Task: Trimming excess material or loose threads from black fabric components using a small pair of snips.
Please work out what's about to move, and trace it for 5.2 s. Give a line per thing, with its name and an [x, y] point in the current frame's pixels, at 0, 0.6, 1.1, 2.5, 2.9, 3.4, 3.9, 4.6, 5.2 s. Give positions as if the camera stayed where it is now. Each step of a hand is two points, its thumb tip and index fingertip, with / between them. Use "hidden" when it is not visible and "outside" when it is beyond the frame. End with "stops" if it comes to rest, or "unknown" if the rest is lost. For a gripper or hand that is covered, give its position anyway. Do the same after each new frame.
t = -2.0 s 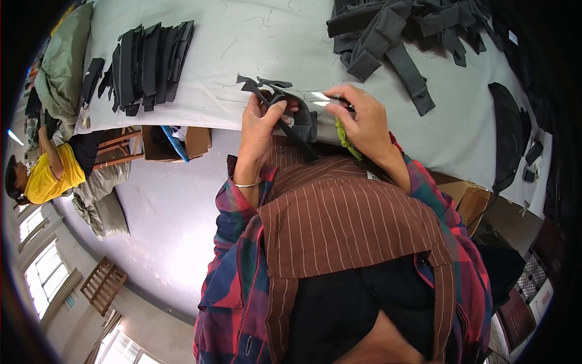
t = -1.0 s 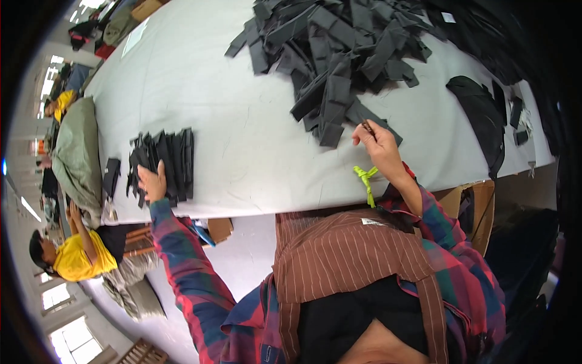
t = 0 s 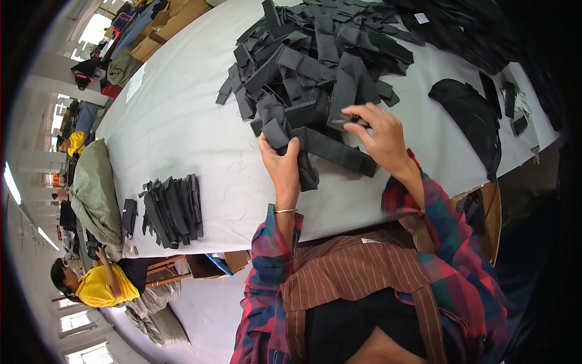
small thread snips with green ribbon: [350, 120] [322, 89] [306, 160] [280, 186] [285, 185] [277, 198] [278, 177] [287, 190] [305, 167]
black sewn fabric strap: [286, 146] [283, 154] [269, 183] [265, 221] [272, 225] [281, 225] [285, 225] [288, 246] [287, 234]
left hand: [296, 136]/[276, 126] [293, 151]/[264, 136] [268, 177]/[267, 167] [255, 217]/[274, 216] [263, 215]/[277, 210] [275, 214]/[280, 201] [284, 220]/[264, 190] [287, 227]/[283, 207] [271, 221]/[284, 199]
right hand: [349, 127]/[349, 114] [320, 89]/[323, 85] [301, 166]/[298, 154] [282, 189]/[276, 180] [284, 189]/[280, 180] [276, 201]/[276, 193] [282, 183]/[276, 172] [282, 199]/[282, 195] [297, 177]/[299, 179]

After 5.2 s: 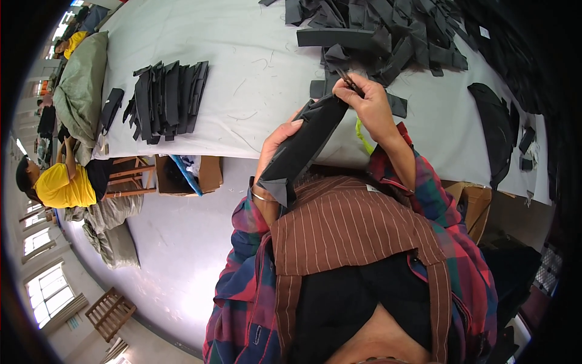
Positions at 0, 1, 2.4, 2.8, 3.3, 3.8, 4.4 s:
small thread snips with green ribbon: [349, 83] [317, 134] [320, 132] [322, 131] [323, 156] [328, 161] [316, 137]
black sewn fabric strap: [305, 146] [291, 115] [289, 121] [286, 120] [281, 112] [290, 111] [282, 111]
left hand: [296, 122]/[314, 106] [286, 121]/[292, 110] [276, 118]/[297, 115] [268, 118]/[291, 114] [265, 110]/[283, 102] [300, 144]/[305, 113] [307, 137]/[297, 121]
right hand: [337, 89]/[337, 93] [315, 135]/[317, 131] [322, 130]/[320, 123] [323, 132]/[322, 125] [315, 160]/[312, 152] [327, 157]/[320, 150] [315, 146]/[314, 133]

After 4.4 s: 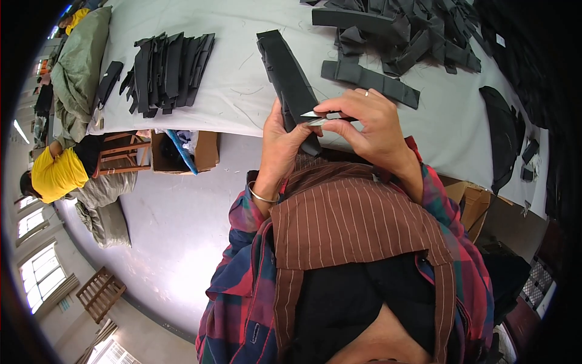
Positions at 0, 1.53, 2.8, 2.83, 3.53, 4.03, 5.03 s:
small thread snips with green ribbon: [326, 116] [345, 91] [365, 71] [364, 71] [351, 84] [342, 117] [342, 119]
black sewn fabric strap: [291, 86] [319, 111] [327, 106] [327, 106] [327, 110] [315, 118] [316, 123]
left hand: [316, 117]/[306, 99] [313, 103]/[323, 103] [330, 122]/[320, 100] [329, 119]/[316, 97] [323, 124]/[327, 113] [314, 117]/[317, 111] [314, 122]/[319, 113]
right hand: [325, 126]/[325, 112] [328, 93]/[331, 91] [342, 79]/[343, 81] [341, 79]/[343, 82] [336, 87]/[333, 89] [343, 119]/[347, 116] [339, 126]/[343, 116]

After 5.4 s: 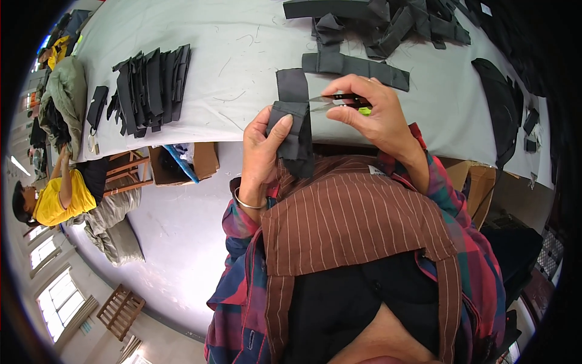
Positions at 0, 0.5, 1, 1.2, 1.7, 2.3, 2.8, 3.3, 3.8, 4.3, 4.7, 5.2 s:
small thread snips with green ribbon: [338, 100] [321, 104] [326, 98] [323, 98] [325, 90] [311, 98] [316, 95] [306, 105] [302, 105] [303, 103] [328, 97] [329, 139]
black sewn fabric strap: [294, 121] [300, 107] [280, 102] [284, 105] [289, 109] [296, 102] [265, 71] [281, 91] [279, 84] [274, 81] [278, 96] [284, 92]
left hand: [289, 117]/[295, 107] [301, 108]/[301, 98] [274, 100]/[276, 94] [279, 103]/[279, 98] [283, 106]/[286, 99] [304, 115]/[301, 105] [247, 101]/[237, 108] [287, 120]/[275, 126] [286, 119]/[277, 125] [283, 117]/[275, 125] [281, 125]/[271, 92] [292, 117]/[287, 91]
right hand: [327, 116]/[331, 101] [326, 104]/[326, 99] [323, 110]/[322, 94] [321, 106]/[321, 92] [320, 98]/[326, 86] [313, 103]/[315, 94] [313, 105]/[314, 90] [302, 114]/[307, 101] [302, 110]/[306, 100] [302, 107]/[309, 100] [314, 103]/[317, 89] [325, 133]/[320, 128]

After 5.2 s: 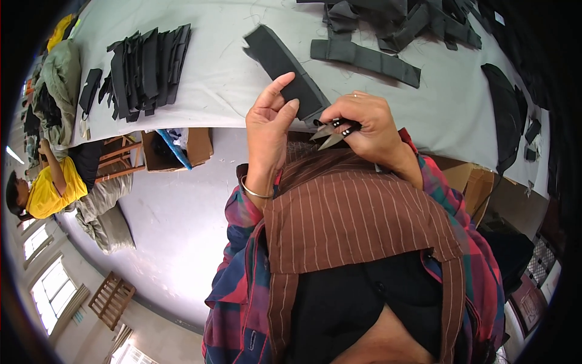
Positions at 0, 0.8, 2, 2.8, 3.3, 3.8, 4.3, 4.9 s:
small thread snips with green ribbon: [336, 131] [336, 111] [342, 108] [359, 71] [358, 69] [358, 66] [347, 72] [346, 69]
black sewn fabric strap: [291, 77] [289, 81] [290, 84] [317, 81] [316, 91] [313, 85] stops
left hand: [298, 105]/[294, 77] [295, 94]/[285, 74] [295, 97]/[288, 77] [325, 96]/[313, 71] [322, 96]/[309, 77] [316, 86]/[309, 76] [321, 89]/[314, 80] [323, 84]/[317, 76]
right hand: [332, 124]/[328, 118] [334, 118]/[335, 103] [337, 116]/[344, 104] [335, 79]/[340, 86] [335, 76]/[347, 92] [344, 76]/[345, 58] [343, 79]/[346, 63] [349, 74]/[353, 63]

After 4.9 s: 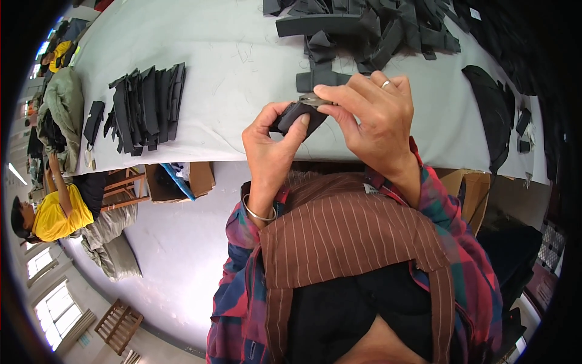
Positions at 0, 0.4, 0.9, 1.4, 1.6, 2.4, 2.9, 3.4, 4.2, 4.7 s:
small thread snips with green ribbon: [322, 101] [325, 98] [326, 102] [340, 107] [328, 116] [322, 144] [318, 180] [320, 188] [336, 166] [333, 157]
black sewn fabric strap: [298, 118] [297, 115] [294, 121] [283, 121] [280, 121] [291, 119] [292, 131] [282, 146] [285, 151] [274, 149]
left hand: [304, 116]/[299, 110] [304, 115]/[298, 108] [305, 122]/[300, 115] [283, 118]/[277, 107] [281, 117]/[275, 107] [300, 163]/[302, 155] [283, 131]/[276, 117] [277, 144]/[273, 130] [276, 148]/[260, 132] [284, 157]/[239, 133]
right hand: [326, 105]/[327, 95] [329, 104]/[327, 90] [330, 109]/[332, 98] [332, 115]/[335, 101] [325, 122]/[327, 109] [312, 154]/[307, 149] [326, 180]/[317, 175] [329, 183]/[321, 184] [342, 171]/[332, 164] [332, 162]/[330, 149]

